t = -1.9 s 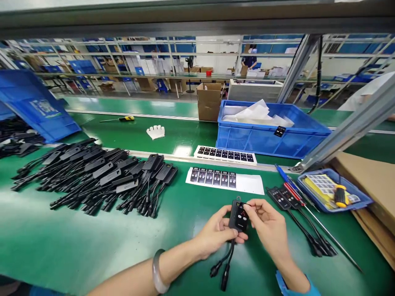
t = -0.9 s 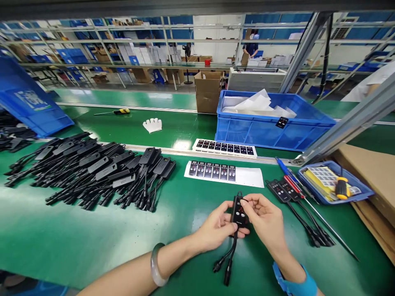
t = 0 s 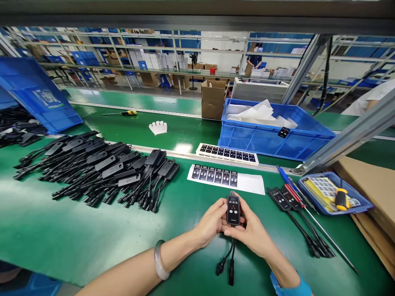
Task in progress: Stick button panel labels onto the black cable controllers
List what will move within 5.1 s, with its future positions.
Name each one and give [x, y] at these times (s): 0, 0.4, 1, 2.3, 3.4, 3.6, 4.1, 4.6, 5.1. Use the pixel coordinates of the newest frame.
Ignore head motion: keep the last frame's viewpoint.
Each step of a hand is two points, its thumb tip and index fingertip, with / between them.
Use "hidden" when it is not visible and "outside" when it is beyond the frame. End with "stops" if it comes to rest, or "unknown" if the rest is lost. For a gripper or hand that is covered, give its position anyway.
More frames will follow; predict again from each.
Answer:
black cable controller: [233, 210] [231, 211] [265, 198] [274, 205] stops
black cable controller: hidden hidden hidden [163, 157] [237, 215] [238, 214] [239, 215] [236, 212] [230, 210]
black button panel label: [233, 210] [231, 209] hidden [274, 205] stops
black button panel label: [234, 178] [234, 178] [234, 178] [245, 200] [240, 215] [240, 214] [241, 215] [236, 210] [230, 208]
left hand: [230, 203]/[233, 208] [236, 208]/[234, 206] [219, 199]/[219, 184] [167, 160]/[158, 147] [244, 232]/[239, 211] [244, 226]/[240, 213] [245, 227]/[241, 213] [235, 212]/[234, 211] [234, 206]/[231, 206]
right hand: [226, 225]/[231, 193] [234, 209]/[230, 194] [272, 202]/[265, 189] [257, 196]/[255, 194] [242, 204]/[242, 204] [242, 203]/[241, 203] [242, 204]/[242, 203] [233, 208]/[233, 198] [233, 208]/[228, 194]

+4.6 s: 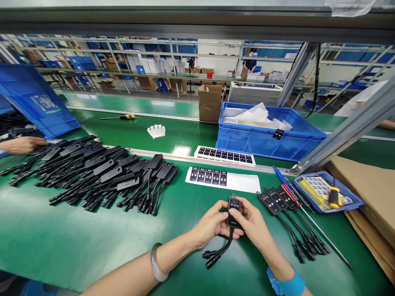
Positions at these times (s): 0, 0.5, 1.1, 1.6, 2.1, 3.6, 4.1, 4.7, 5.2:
black cable controller: [234, 212] [228, 210] [254, 204] [262, 208] stops
black cable controller: hidden hidden hidden hidden [149, 161] [233, 217] [234, 217] [228, 212] [228, 209]
black button panel label: [234, 210] [228, 209] [254, 203] [262, 208] stops
black button panel label: [223, 178] [223, 178] [223, 178] [222, 180] [236, 200] [235, 218] [236, 218] [228, 211] [228, 208]
left hand: [233, 213]/[232, 212] [232, 207]/[230, 207] [216, 199]/[218, 188] [213, 199]/[209, 185] [161, 165]/[153, 152] [239, 232]/[238, 213] [240, 235]/[238, 214] [226, 206]/[231, 207] [227, 205]/[231, 201]
right hand: [232, 209]/[231, 199] [231, 209]/[227, 195] [261, 212]/[257, 196] [224, 174]/[223, 172] [248, 201]/[248, 199] [237, 208]/[238, 207] [238, 207]/[239, 206] [221, 224]/[226, 197] [225, 215]/[230, 192]

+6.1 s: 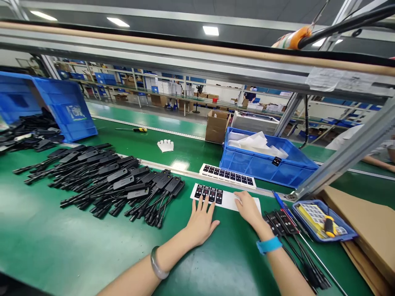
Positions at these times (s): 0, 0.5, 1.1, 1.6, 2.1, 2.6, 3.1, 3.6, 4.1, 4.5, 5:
black cable controller: hidden hidden [205, 198] [235, 231] [236, 232] [237, 234] [233, 229] [230, 229] [231, 233] [231, 227] [275, 219]
black button panel label: [219, 197] [227, 201] [238, 221] [236, 233] [237, 234] [237, 235] [232, 229] [230, 227] [230, 233] [231, 225] [255, 223]
left hand: [219, 220]/[215, 203] [207, 206]/[206, 191] [210, 204]/[205, 200] [237, 251]/[236, 230] [239, 251]/[237, 231] [240, 252]/[237, 232] [230, 223]/[233, 227] [233, 227]/[232, 226] [234, 230]/[233, 229] [231, 224]/[232, 223] [208, 213]/[205, 198]
right hand: [237, 199]/[234, 193] [235, 200]/[232, 202] [249, 220]/[246, 221] [240, 222]/[240, 225] [239, 223]/[239, 225] [239, 224]/[241, 224] [226, 237]/[228, 215] [231, 228]/[226, 216] [236, 225]/[226, 229] [227, 232]/[231, 213] [278, 225]/[277, 216]

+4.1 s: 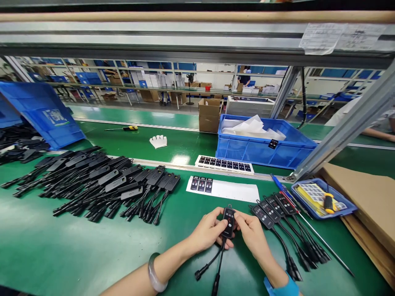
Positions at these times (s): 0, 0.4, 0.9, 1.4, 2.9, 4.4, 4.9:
black cable controller: [228, 222] [227, 216] [273, 203] stops
black button panel label: [228, 221] [227, 214] [252, 209] [275, 204] stops
black button panel label: [209, 185] [209, 185] [209, 185] [208, 186] [230, 219] [232, 221] [232, 222]
left hand: [231, 219]/[231, 217] [228, 213]/[229, 212] [206, 204]/[202, 190] [207, 206]/[202, 191] [230, 236]/[230, 216] [234, 234]/[233, 221] [235, 228]/[231, 222]
right hand: [233, 213]/[224, 218] [225, 221]/[228, 201] [276, 208]/[275, 199] [211, 183]/[210, 179] [235, 210]/[234, 211] [236, 211]/[236, 210] [233, 211]/[233, 206]

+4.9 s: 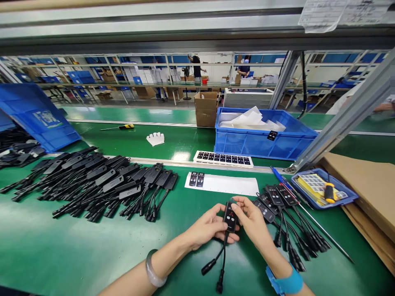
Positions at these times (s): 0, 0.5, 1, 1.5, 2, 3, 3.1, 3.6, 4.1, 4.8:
black cable controller: [230, 217] [225, 211] [241, 198] [269, 202] stops
black cable controller: hidden hidden hidden hidden hidden [202, 186] [210, 196] [227, 212] stops
black button panel label: [231, 217] [225, 209] [241, 197] [269, 202] stops
black button panel label: [200, 179] [200, 179] [200, 179] [200, 179] [197, 184] [231, 202] [233, 204] [230, 212] stops
left hand: [234, 223]/[231, 217] [227, 208]/[226, 206] [222, 208]/[224, 196] [225, 219]/[227, 198] [228, 221]/[229, 197] [205, 189]/[206, 189] [215, 196]/[215, 199] [232, 230]/[231, 209] [233, 226]/[231, 211] [230, 228]/[229, 212]
right hand: [232, 205]/[232, 201] [228, 210]/[223, 195] [241, 203]/[240, 190] [236, 188]/[232, 182] [200, 177]/[199, 179] [239, 200]/[240, 201] [241, 199]/[241, 202] [233, 202]/[235, 204] [232, 203]/[233, 205] [229, 204]/[233, 198]

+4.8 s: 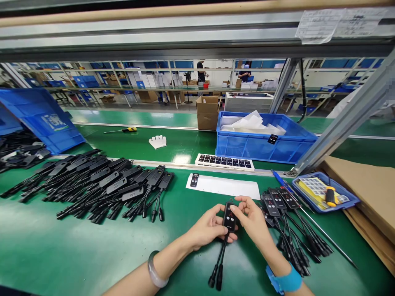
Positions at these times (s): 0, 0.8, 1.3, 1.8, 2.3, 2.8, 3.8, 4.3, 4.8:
black cable controller: [230, 216] [226, 207] [278, 196] hidden hidden hidden hidden hidden hidden
black cable controller: hidden hidden hidden hidden hidden [158, 173] [229, 214] stops
black button panel label: [230, 216] [226, 206] hidden hidden hidden hidden hidden hidden hidden
black button panel label: [194, 180] [194, 180] [194, 180] [194, 180] [191, 185] [229, 199] [232, 214] stops
left hand: [232, 230]/[231, 215] [223, 204]/[227, 202] [223, 213]/[221, 193] [226, 216]/[221, 194] [226, 216]/[223, 194] [165, 179]/[169, 173] [235, 229]/[232, 210] stops
right hand: [231, 206]/[235, 200] [225, 214]/[225, 193] [282, 200]/[281, 190] [221, 183]/[217, 180] [196, 180]/[194, 182] [239, 199]/[237, 200] [235, 204]/[236, 205] [233, 204]/[234, 207] [232, 206]/[235, 207]

